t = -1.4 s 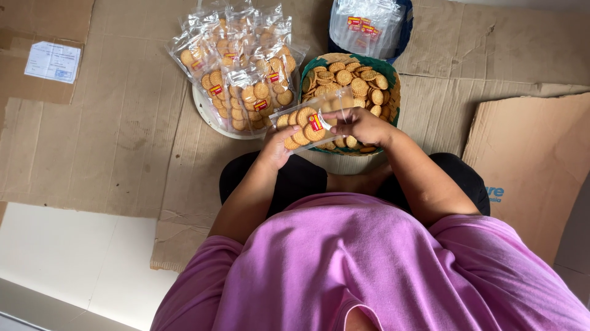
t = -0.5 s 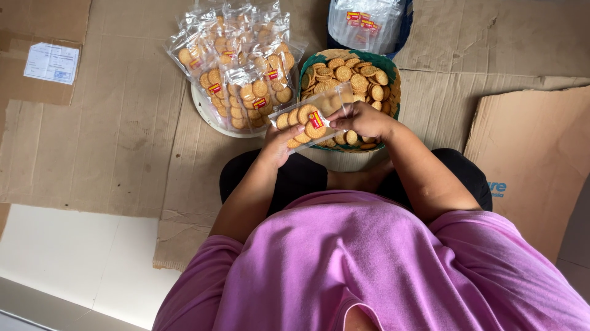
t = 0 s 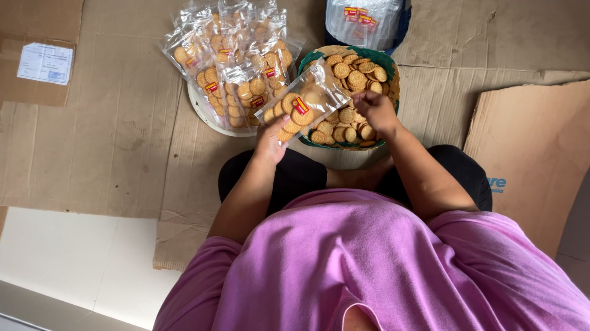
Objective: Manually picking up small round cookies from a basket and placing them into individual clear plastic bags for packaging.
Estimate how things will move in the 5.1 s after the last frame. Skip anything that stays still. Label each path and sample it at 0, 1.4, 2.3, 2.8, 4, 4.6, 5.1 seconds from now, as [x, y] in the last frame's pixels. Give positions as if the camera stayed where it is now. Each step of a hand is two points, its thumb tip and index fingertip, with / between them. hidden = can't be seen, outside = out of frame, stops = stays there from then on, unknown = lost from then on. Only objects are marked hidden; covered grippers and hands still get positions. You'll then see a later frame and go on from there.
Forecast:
clear plastic bag of cookies: [302, 104] [304, 106] [310, 115] [314, 120] [324, 141] [300, 119] [302, 116]
small round cookie: hidden [358, 103] [341, 99] [328, 110] [323, 125] [292, 111] [292, 109]
left hand: [292, 114]/[284, 110] [294, 117]/[286, 111] [301, 126]/[294, 116] [305, 129]/[298, 118] [326, 148]/[327, 136] [303, 126]/[300, 119] [308, 120]/[304, 115]
right hand: [352, 99]/[351, 97] [363, 105]/[361, 100] [352, 101]/[353, 92] [336, 120]/[338, 106] [334, 131]/[330, 117] [336, 104]/[332, 101] [322, 148]/[325, 142]

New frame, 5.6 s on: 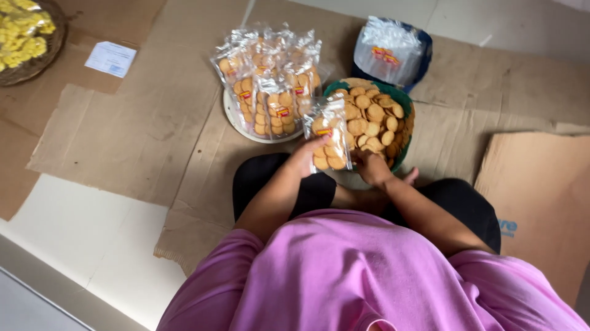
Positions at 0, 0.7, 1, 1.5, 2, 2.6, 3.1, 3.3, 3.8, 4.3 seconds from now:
clear plastic bag of cookies: [327, 134] [325, 134] [332, 133] [341, 147] stops
small round cookie: [320, 124] [318, 126] [326, 127] [340, 140] hidden hidden hidden hidden hidden hidden
small round cookie: hidden [378, 140] [390, 121] [356, 114] [356, 135] hidden hidden hidden hidden hidden
left hand: [331, 135]/[330, 136] [325, 140]/[324, 134] [337, 142]/[332, 131] [345, 158]/[342, 143] [348, 158]/[346, 141] [347, 156]/[341, 142] [350, 157]/[343, 145] [350, 157]/[343, 145] [350, 159]/[344, 145] [348, 150]/[343, 143]
right hand: [356, 163]/[350, 158] [376, 140]/[375, 135] [398, 121]/[396, 116] [359, 114]/[362, 104] [358, 128]/[354, 131] [340, 132]/[349, 128] [341, 132]/[342, 128] [344, 132]/[360, 131] [341, 138]/[354, 133] [339, 134]/[345, 126]

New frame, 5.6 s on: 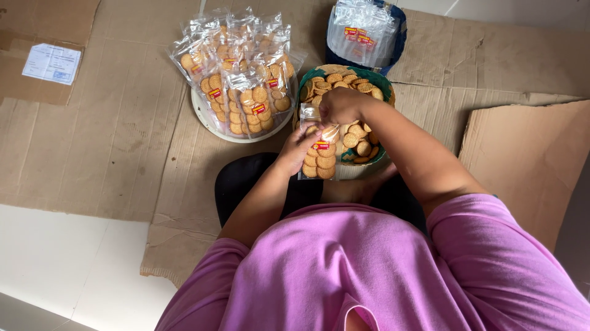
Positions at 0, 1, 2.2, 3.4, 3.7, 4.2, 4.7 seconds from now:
clear plastic bag of cookies: [319, 143] [327, 143] [320, 156] [321, 161] [327, 158] [329, 161] [333, 153]
left hand: [322, 133]/[322, 125] [309, 124]/[308, 125] [316, 130]/[316, 127] [315, 133]/[314, 131] [314, 133]/[315, 133] [318, 135]/[318, 133] [314, 132]/[313, 132]
right hand: [323, 129]/[325, 121] [338, 119]/[339, 122] [324, 129]/[325, 130] [323, 136]/[324, 136] [333, 130]/[333, 133] [321, 134]/[325, 134] [330, 122]/[335, 127]

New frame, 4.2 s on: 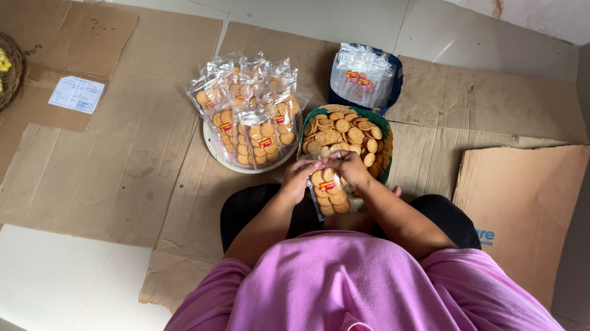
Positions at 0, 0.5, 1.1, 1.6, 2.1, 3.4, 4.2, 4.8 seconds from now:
clear plastic bag of cookies: [328, 187] [332, 179] [333, 182] [329, 168] [273, 145] [250, 125] stops
pile of filled cookie bags: [246, 112] [246, 112] [246, 112] [246, 112] [246, 112] [240, 97] [240, 96] [240, 91]
left hand: [318, 163]/[318, 160] [314, 160]/[314, 159] [320, 163]/[318, 162] [307, 156]/[309, 156] [256, 140]/[256, 140] [240, 166]/[202, 149] [226, 152]/[194, 125] [240, 159]/[215, 135]
right hand: [321, 161]/[325, 162] [330, 151]/[334, 155] [333, 162]/[336, 161] [339, 145]/[345, 151] [282, 147]/[288, 141] [248, 151]/[237, 149] [248, 147]/[236, 143] [341, 91]/[362, 76]

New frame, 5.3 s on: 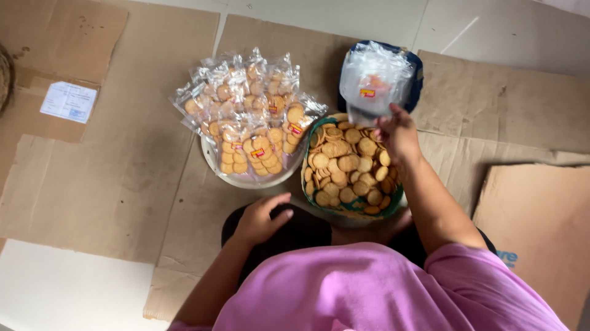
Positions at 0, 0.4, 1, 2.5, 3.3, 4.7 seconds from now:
clear plastic bag with red label: [371, 90] [330, 194] [325, 223] [328, 206] [325, 201] [331, 212]
left hand: [291, 216]/[290, 197] [293, 167]/[332, 160] [314, 191]/[347, 188] [317, 182]/[339, 179] [305, 174]/[337, 174] [318, 182]/[343, 189]
right hand: [384, 119]/[394, 105] [358, 219]/[356, 195] [341, 206]/[342, 191] [365, 172]/[367, 169] [360, 164]/[361, 159] [350, 180]/[349, 180]

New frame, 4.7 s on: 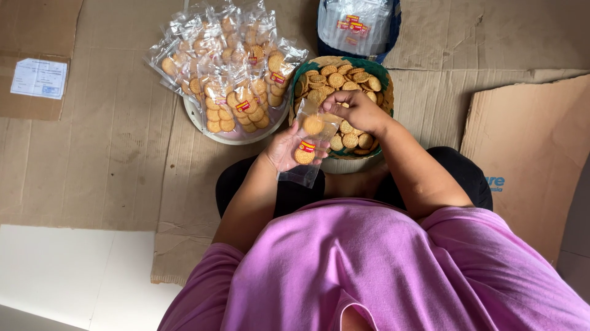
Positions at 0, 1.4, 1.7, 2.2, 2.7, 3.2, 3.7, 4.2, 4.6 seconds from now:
clear plastic bag with red label: [308, 144] [306, 119] [309, 114] [306, 120] [304, 120] [302, 131] [306, 124] [306, 131] [304, 134]
small round cookie: [304, 155] [310, 120] [315, 117] [306, 124] [297, 126] [292, 141] [299, 135] [296, 142] [297, 146]
small round cookie: [313, 124] [303, 113] [308, 108] [298, 115] [289, 117] [288, 119] [287, 121] [288, 124] [288, 127]
left hand: [294, 120]/[321, 127] [301, 127]/[293, 113] [289, 119]/[294, 105] [290, 121]/[296, 121] [290, 117]/[298, 115] [290, 119]/[297, 108] [293, 119]/[294, 117] [297, 125]/[301, 113] [299, 129]/[301, 114]
right hand: [325, 109]/[324, 111] [327, 133]/[317, 115] [332, 114]/[327, 110] [319, 130]/[318, 119] [316, 130]/[312, 121] [313, 142]/[309, 136] [317, 135]/[310, 124] [318, 141]/[314, 132] [318, 143]/[314, 137]

